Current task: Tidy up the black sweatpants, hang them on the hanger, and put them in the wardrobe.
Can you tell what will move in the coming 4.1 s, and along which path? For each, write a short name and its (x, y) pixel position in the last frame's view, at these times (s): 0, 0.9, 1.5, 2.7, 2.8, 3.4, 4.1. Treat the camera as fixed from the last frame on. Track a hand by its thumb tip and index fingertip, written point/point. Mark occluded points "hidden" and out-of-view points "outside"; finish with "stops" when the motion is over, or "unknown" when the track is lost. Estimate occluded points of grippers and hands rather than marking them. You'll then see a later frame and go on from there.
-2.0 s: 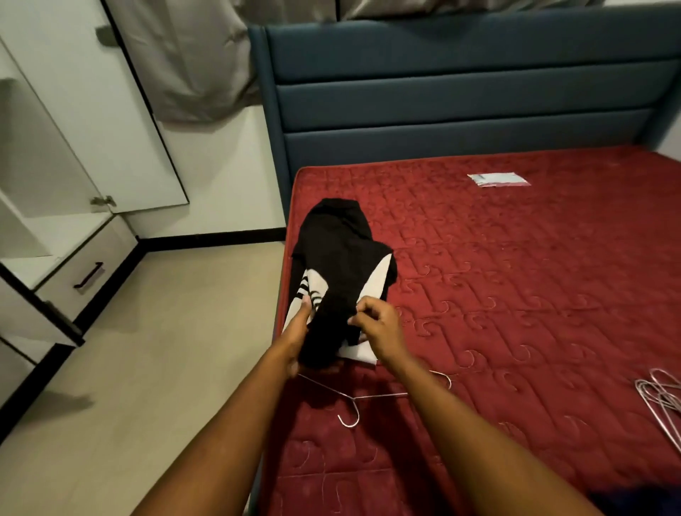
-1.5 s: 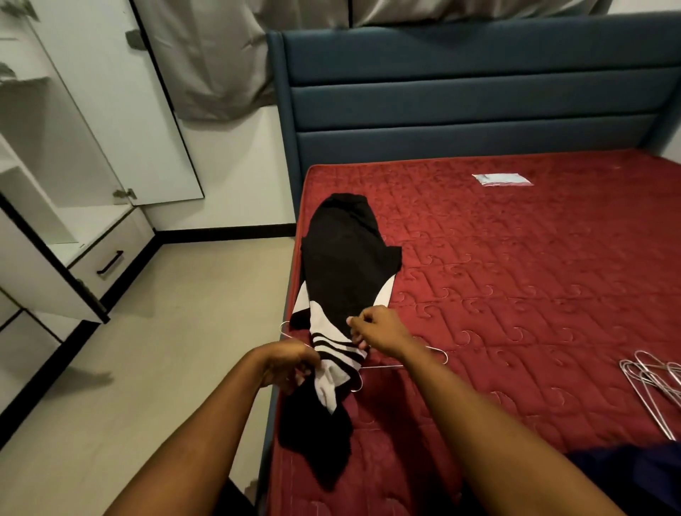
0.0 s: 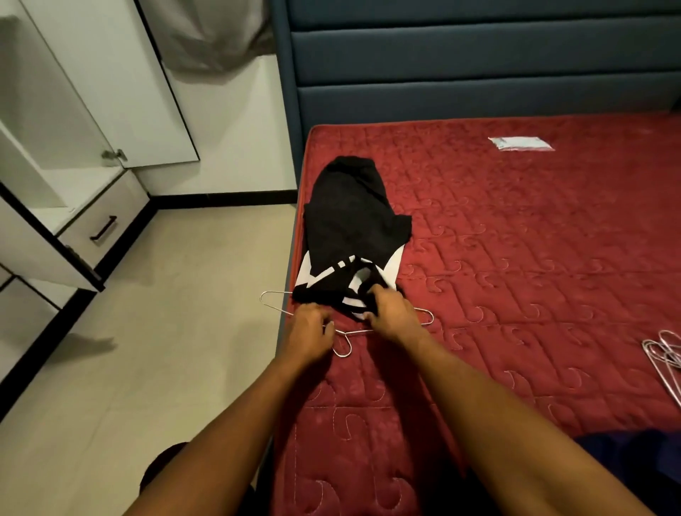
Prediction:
black sweatpants with white stripes: (351, 245) (349, 276) (351, 287) (351, 277) (351, 272) (350, 267) (349, 243)
left hand: (331, 324)/(328, 329) (310, 362)/(305, 370) (329, 318)/(333, 315) (307, 320)/(331, 297) (309, 306)/(332, 276) (323, 313)/(329, 305) (304, 307)/(296, 324)
right hand: (366, 315)/(370, 296) (365, 379)/(357, 377) (371, 320)/(356, 319) (354, 330)/(346, 318) (361, 310)/(351, 295) (356, 332)/(359, 300) (343, 320)/(332, 295)

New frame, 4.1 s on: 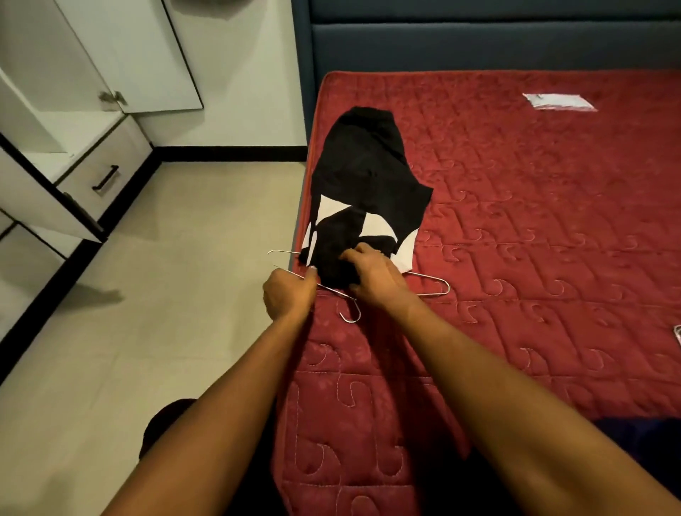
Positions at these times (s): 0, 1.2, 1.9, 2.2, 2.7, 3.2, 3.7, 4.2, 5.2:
black sweatpants with white stripes: (364, 202) (365, 207) (367, 218) (365, 222) (362, 250) (361, 265) (356, 298) (355, 298) (352, 305)
silver wire hanger: (351, 296) (360, 267) (360, 303) stops
left hand: (311, 268)/(302, 286) (318, 271)/(316, 282) (332, 315)/(314, 312) (327, 321)/(318, 311) (334, 354)/(310, 357) (311, 350)/(301, 354) (296, 382)/(283, 383) (293, 356)/(286, 355) (285, 341)/(280, 340)
right hand: (353, 285)/(342, 258) (371, 277)/(362, 262) (374, 321)/(379, 312) (365, 310)/(381, 299) (369, 348)/(388, 348) (375, 359)/(384, 364) (371, 378)/(377, 384) (377, 359)/(380, 361) (375, 350)/(381, 361)

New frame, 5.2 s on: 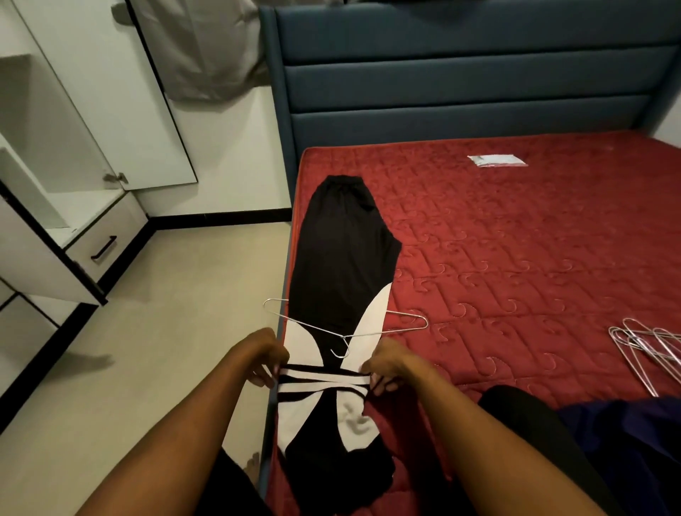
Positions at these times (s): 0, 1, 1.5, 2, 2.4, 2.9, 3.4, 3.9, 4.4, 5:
black sweatpants with white stripes: (338, 332) (336, 308) (344, 198) outside outside outside outside outside outside outside
silver wire hanger: (345, 333) (347, 258) (360, 90) outside outside outside outside outside outside outside
left hand: (281, 369)/(277, 369) (309, 260)/(312, 257) (308, 110)/(309, 107) outside outside outside outside outside outside outside
right hand: (362, 371)/(368, 379) (391, 268)/(368, 267) (384, 104)/(378, 102) outside outside outside outside outside outside outside

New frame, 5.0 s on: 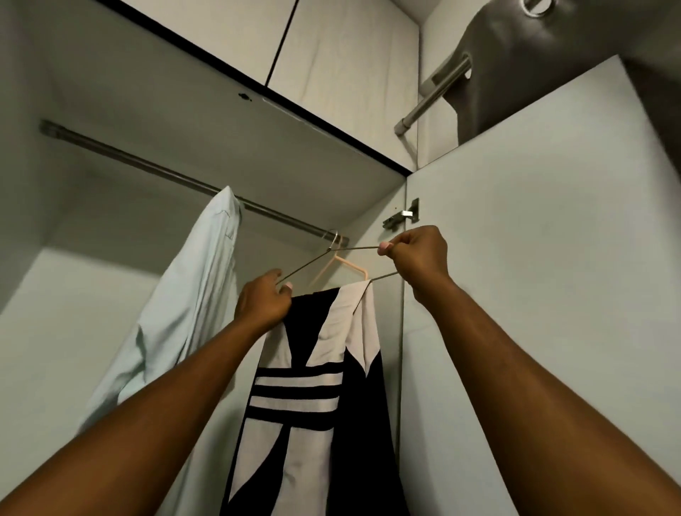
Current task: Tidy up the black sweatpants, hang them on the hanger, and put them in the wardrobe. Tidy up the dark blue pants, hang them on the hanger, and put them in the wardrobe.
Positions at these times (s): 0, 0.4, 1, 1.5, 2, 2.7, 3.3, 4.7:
black sweatpants with white stripes: (314, 399) (294, 355) (290, 369) (286, 381) (287, 405) (251, 429) (251, 429) hidden
silver wire hanger: (334, 256) (330, 238) (323, 252) (324, 261) (315, 272) hidden hidden hidden
left hand: (287, 284)/(280, 271) (318, 270)/(322, 263) (323, 311)/(320, 277) (323, 318)/(323, 290) (331, 345)/(319, 317) outside unknown
right hand: (381, 243)/(383, 248) (366, 227)/(366, 230) (349, 238)/(348, 236) (351, 248)/(357, 245) (346, 304)/(358, 284) outside unknown

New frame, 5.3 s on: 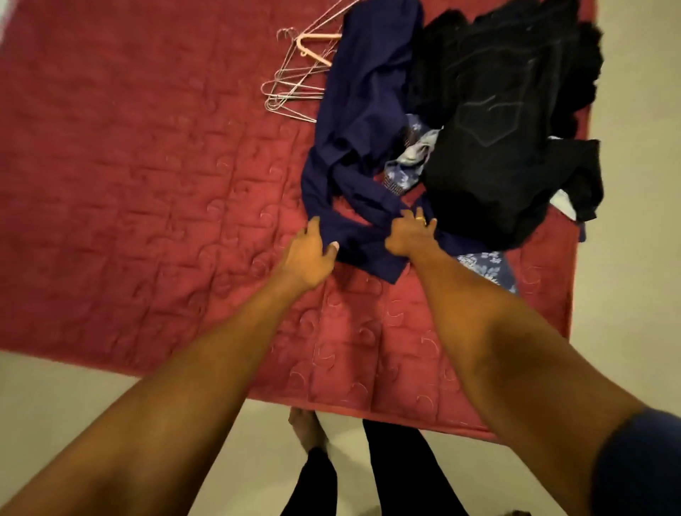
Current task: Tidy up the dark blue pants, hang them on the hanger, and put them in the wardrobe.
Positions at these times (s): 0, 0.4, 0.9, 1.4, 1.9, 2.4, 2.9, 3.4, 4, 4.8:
dark blue pants: (351, 138) (327, 131) (268, 242) (55, 278) outside outside (67, 276) (115, 278) (127, 283) (137, 288)
left hand: (332, 246)/(312, 222) (284, 194)/(300, 221) (215, 333)/(254, 304) outside outside outside outside (5, 315)/(13, 322) (122, 334)/(118, 321) (203, 264)/(180, 268)
right hand: (392, 242)/(397, 227) (275, 256)/(280, 257) (294, 189)/(305, 204) outside outside outside (33, 223)/(31, 220) (82, 221)/(77, 206) (146, 218)/(143, 221) (194, 241)/(182, 244)

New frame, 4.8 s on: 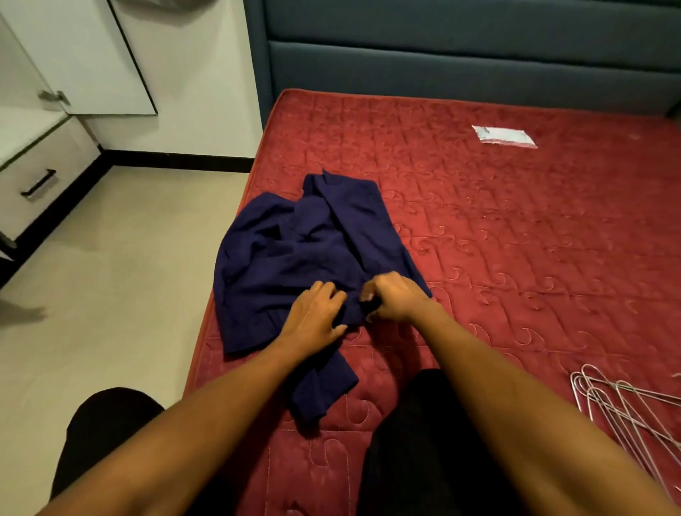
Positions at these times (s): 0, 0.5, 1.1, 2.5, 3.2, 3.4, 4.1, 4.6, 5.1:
dark blue pants: (309, 266) (308, 264) (309, 265) (301, 267) (300, 267) (306, 264) (376, 251) (369, 190) (366, 174)
left hand: (346, 329)/(336, 304) (346, 289)/(340, 290) (344, 288)/(345, 284) (349, 278)/(350, 277) (353, 271)/(355, 269) (365, 246)/(367, 243) (371, 139)/(415, 77) outside (252, 18)/(239, 17)
right hand: (371, 315)/(365, 302) (367, 302)/(359, 297) (363, 289)/(365, 284) (374, 273)/(377, 269) (373, 264)/(380, 264) (382, 238)/(394, 257) (376, 124)/(378, 145) (438, 120)/(427, 114) (487, 91)/(512, 62)

